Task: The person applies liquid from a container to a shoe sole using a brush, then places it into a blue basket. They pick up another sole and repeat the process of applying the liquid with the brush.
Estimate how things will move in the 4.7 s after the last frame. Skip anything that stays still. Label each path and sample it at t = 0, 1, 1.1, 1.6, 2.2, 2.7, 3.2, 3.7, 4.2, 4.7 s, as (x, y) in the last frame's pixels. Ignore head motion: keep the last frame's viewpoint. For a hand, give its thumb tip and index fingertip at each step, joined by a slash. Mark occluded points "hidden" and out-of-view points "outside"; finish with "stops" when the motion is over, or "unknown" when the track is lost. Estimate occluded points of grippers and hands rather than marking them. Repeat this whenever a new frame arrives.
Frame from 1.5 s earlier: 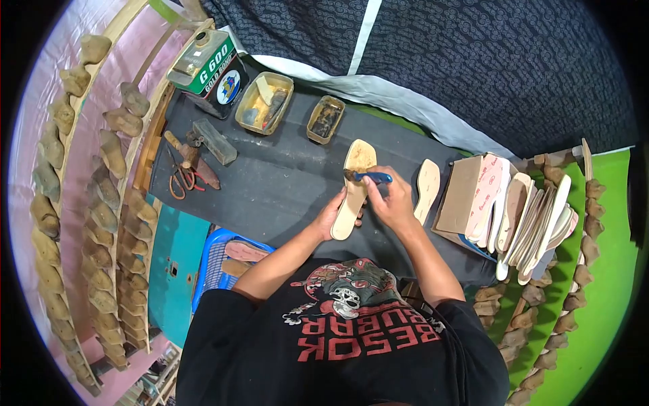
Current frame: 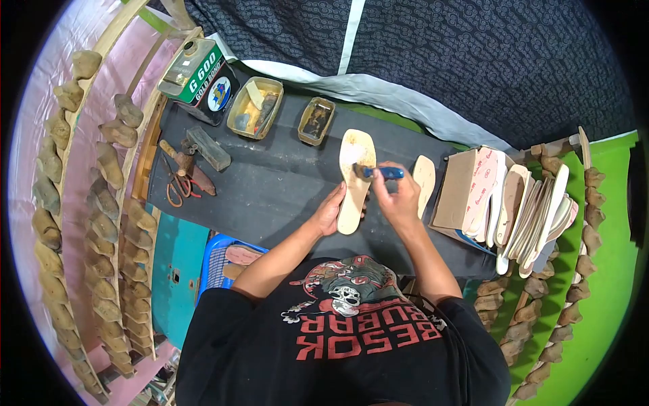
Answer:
tan shoe sole: (355, 182) (352, 183) (349, 181) (347, 178) (350, 180) (351, 182) (339, 186) (332, 190) (334, 186) (356, 176)
blue-handled brush: (379, 173) (371, 176) (376, 178) (380, 180) (394, 169) (392, 165) (371, 152) (324, 119) (340, 118) (388, 179)
left hand: (341, 181)/(361, 183) (337, 182)/(357, 184) (336, 181)/(356, 183) (332, 179)/(355, 179) (336, 179)/(358, 180) (336, 182)/(358, 184) (327, 188)/(348, 190) (320, 191)/(341, 192) (325, 189)/(337, 179) (343, 180)/(353, 170)
right hand: (377, 172)/(383, 166) (370, 177)/(374, 172) (374, 178)/(380, 173) (378, 180)/(384, 174) (391, 170)/(397, 165) (390, 165)/(397, 162) (369, 153)/(374, 147) (321, 123)/(326, 117) (340, 119)/(343, 114) (387, 179)/(391, 175)

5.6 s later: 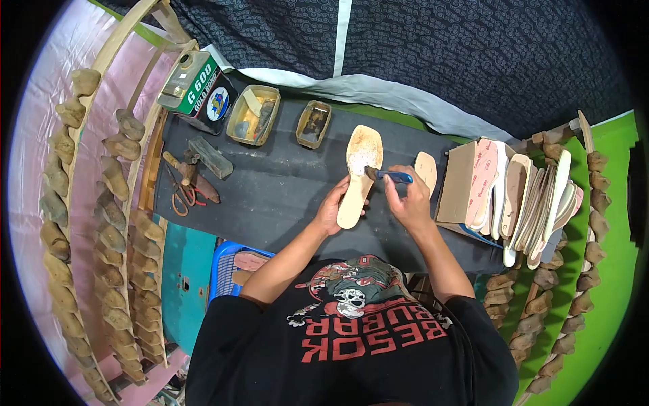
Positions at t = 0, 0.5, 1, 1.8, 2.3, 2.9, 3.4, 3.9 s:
tan shoe sole: (360, 176) (361, 175) (358, 174) (358, 173) (361, 173) (355, 167) (348, 192) (328, 188)
blue-handled brush: (388, 176) (389, 176) (381, 175) (373, 184) (377, 179) (389, 178) (335, 131) (318, 125)
left hand: (347, 184)/(360, 172) (348, 182)/(361, 172) (344, 182)/(357, 173) (343, 182)/(358, 174) (345, 183)/(359, 173) (339, 178)/(352, 166) (333, 199)/(346, 190) (316, 196)/(326, 186)
right hand: (388, 180)/(392, 172) (386, 180)/(392, 171) (379, 181)/(384, 171) (372, 189)/(375, 180) (376, 184)/(380, 175) (385, 182)/(392, 173) (334, 135)/(338, 126) (318, 128)/(322, 121)

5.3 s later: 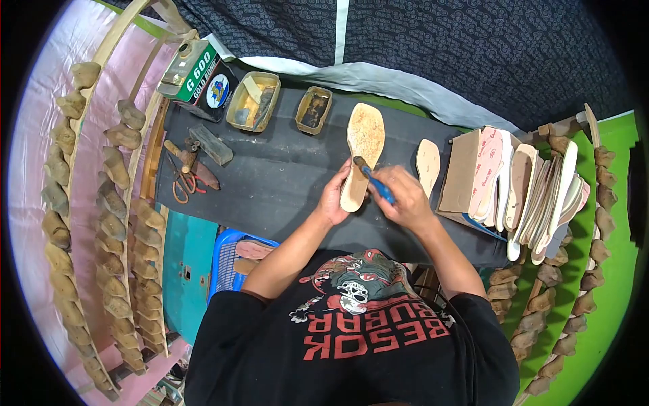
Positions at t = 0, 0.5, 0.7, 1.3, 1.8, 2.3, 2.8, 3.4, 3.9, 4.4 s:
tan shoe sole: (362, 156) (360, 139) (363, 141) (363, 141) (366, 142) (367, 149) (363, 154) (373, 152) (371, 141) (366, 138)
blue-handled brush: (373, 180) (369, 190) (371, 177) (375, 175) (383, 190) (385, 222) (385, 207) (391, 198) (398, 190) (384, 207)
left hand: (345, 167)/(355, 153) (343, 151)/(355, 136) (343, 149)/(356, 137) (346, 152)/(355, 137) (351, 154)/(364, 134) (356, 162)/(367, 143) (352, 164)/(365, 146) (362, 160)/(375, 146) (360, 151)/(373, 137) (353, 149)/(372, 138)
right hand: (375, 190)/(377, 176) (370, 199)/(371, 184) (372, 187)/(373, 171) (380, 188)/(377, 170) (390, 202)/(385, 184) (395, 231)/(386, 218) (401, 219)/(388, 205) (407, 209)/(395, 196) (400, 202)/(400, 185) (390, 218)/(385, 202)

